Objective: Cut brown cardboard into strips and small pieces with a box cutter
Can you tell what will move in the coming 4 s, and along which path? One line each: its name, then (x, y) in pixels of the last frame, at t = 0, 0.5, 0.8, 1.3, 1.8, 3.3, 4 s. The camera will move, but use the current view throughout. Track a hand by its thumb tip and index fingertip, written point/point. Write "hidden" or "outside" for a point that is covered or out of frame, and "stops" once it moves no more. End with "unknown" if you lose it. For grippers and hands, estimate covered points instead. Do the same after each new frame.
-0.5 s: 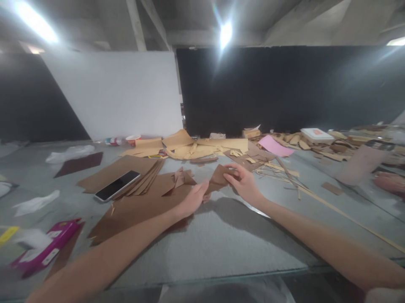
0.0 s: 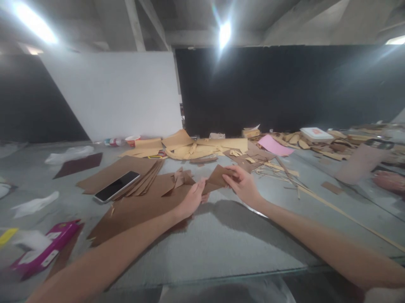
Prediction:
yellow box cutter: hidden (232, 176) (230, 176) (232, 178) (231, 174) (223, 181) (218, 185)
small brown cardboard piece: (216, 178) (217, 174) (216, 175) (219, 178) (218, 189) (217, 182) (219, 181)
left hand: (206, 178)/(214, 189) (214, 185)/(215, 185) (214, 184)/(214, 186) (213, 183)/(210, 191) (212, 191)/(211, 189) (202, 197)/(215, 186) (201, 196)/(216, 187)
right hand: (224, 176)/(224, 171) (220, 185)/(216, 176) (218, 185)/(215, 183) (218, 185)/(220, 171) (223, 189)/(219, 181) (233, 190)/(225, 176) (225, 198)/(219, 185)

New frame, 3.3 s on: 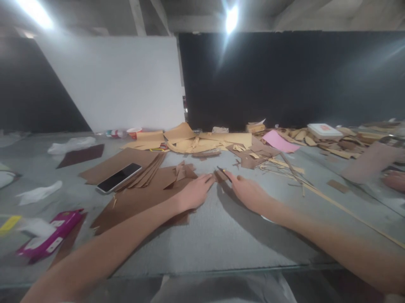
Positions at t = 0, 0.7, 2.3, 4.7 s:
yellow box cutter: (226, 175) (220, 180) (238, 176) (239, 175)
left hand: (204, 190)/(217, 181) (203, 190)/(218, 181) (200, 187)/(214, 185) (204, 181)/(214, 178)
right hand: (235, 184)/(227, 171) (227, 192)/(221, 180) (255, 189)/(238, 174) unknown

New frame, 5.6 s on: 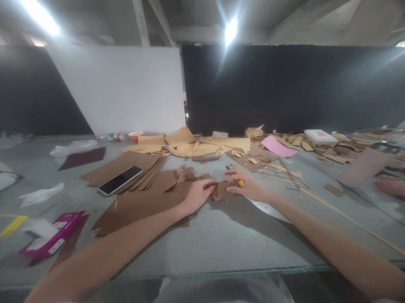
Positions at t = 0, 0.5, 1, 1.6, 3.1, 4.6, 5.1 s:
yellow box cutter: (237, 178) (232, 172) stops
small brown cardboard piece: (220, 191) (221, 190) (222, 188) stops
left hand: (217, 186)/(219, 186) (218, 183)/(220, 183) (223, 192)/(220, 189) (223, 192)/(218, 184) (221, 187)/(216, 183) (216, 179)/(214, 173) (219, 185)/(216, 186)
right hand: (227, 186)/(229, 186) (225, 189)/(222, 178) (224, 189)/(223, 183) (226, 183)/(226, 178) stops

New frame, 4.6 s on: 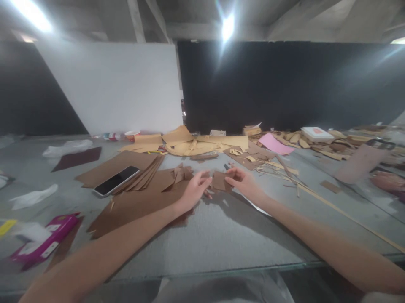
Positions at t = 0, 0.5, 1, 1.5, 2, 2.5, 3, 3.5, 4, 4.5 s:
small brown cardboard piece: (220, 182) (219, 184) (219, 185) (219, 185) (220, 182) (218, 180) (219, 185) (220, 192) stops
left hand: (213, 178)/(212, 172) (217, 184)/(214, 185) (217, 185)/(212, 187) (217, 183)/(214, 186) (217, 186)/(212, 185) (216, 182)/(212, 184) (213, 184)/(212, 188) (196, 177)/(201, 169) (205, 182)/(208, 173) (204, 181)/(205, 182)
right hand: (225, 178)/(227, 175) (224, 181)/(225, 175) (224, 180)/(225, 176) (224, 180)/(226, 177) (225, 178)/(226, 175) (223, 182)/(225, 178) (224, 182)/(223, 179) (226, 187)/(224, 187) stops

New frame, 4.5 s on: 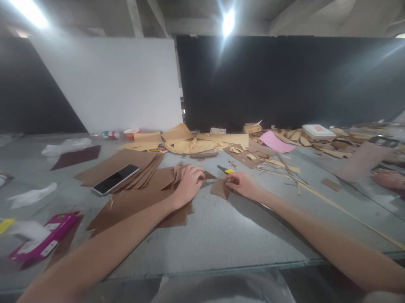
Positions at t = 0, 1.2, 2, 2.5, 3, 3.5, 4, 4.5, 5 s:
triangular brown cardboard piece: (209, 176) (215, 180) (215, 187) hidden hidden hidden hidden hidden hidden
left hand: (204, 180)/(204, 181) (218, 184)/(214, 180) (217, 182)/(215, 191) (217, 183)/(217, 192) (218, 184)/(215, 193) (221, 190)/(220, 183) (218, 187)/(217, 178) (212, 177)/(214, 172) (213, 179)/(214, 179)
right hand: (227, 184)/(224, 183) (221, 182)/(220, 178) (222, 182)/(220, 181) (221, 183)/(220, 183) (221, 185)/(219, 182) (223, 180)/(223, 181) (226, 175)/(227, 178) stops

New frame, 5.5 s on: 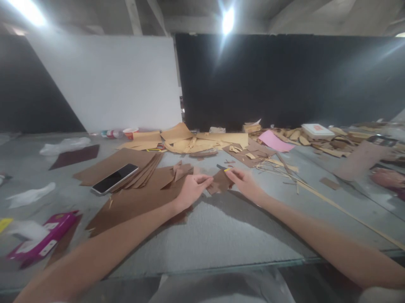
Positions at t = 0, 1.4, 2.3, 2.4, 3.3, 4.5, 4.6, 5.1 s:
left hand: (214, 179)/(214, 182) (214, 180)/(214, 184) (215, 180)/(214, 189) (216, 182)/(214, 191) (207, 186)/(205, 185) (217, 193)/(221, 184) (218, 191)/(224, 183) (219, 182)/(219, 183)

